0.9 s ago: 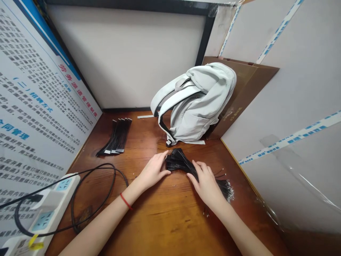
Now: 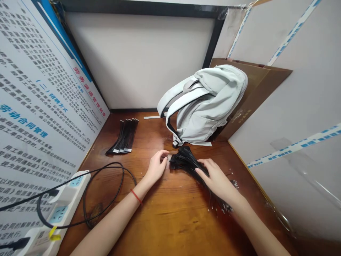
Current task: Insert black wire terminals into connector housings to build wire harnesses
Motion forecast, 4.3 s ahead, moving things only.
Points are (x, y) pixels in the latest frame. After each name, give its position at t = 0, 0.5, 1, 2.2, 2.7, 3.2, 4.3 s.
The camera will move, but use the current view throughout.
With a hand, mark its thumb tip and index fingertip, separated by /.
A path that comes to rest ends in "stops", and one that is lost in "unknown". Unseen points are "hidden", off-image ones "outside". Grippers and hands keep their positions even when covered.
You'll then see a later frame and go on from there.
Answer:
large bundle of black wires: (199, 173) (203, 172) (206, 172) (221, 174) (224, 177) stops
black wire harness with black connector: hidden hidden hidden hidden (225, 156) (250, 147) (203, 162)
left hand: (166, 158)/(169, 154) (169, 159)/(171, 155) (161, 157)/(165, 154) (162, 157)/(165, 155) (161, 157)/(165, 156) (162, 157)/(165, 156) (200, 175)/(202, 163)
right hand: (198, 168)/(196, 163) (204, 162)/(201, 160) (195, 167)/(197, 154) (211, 162)/(212, 157) (220, 152)/(221, 156) (249, 137)/(249, 138) (201, 152)/(200, 152)

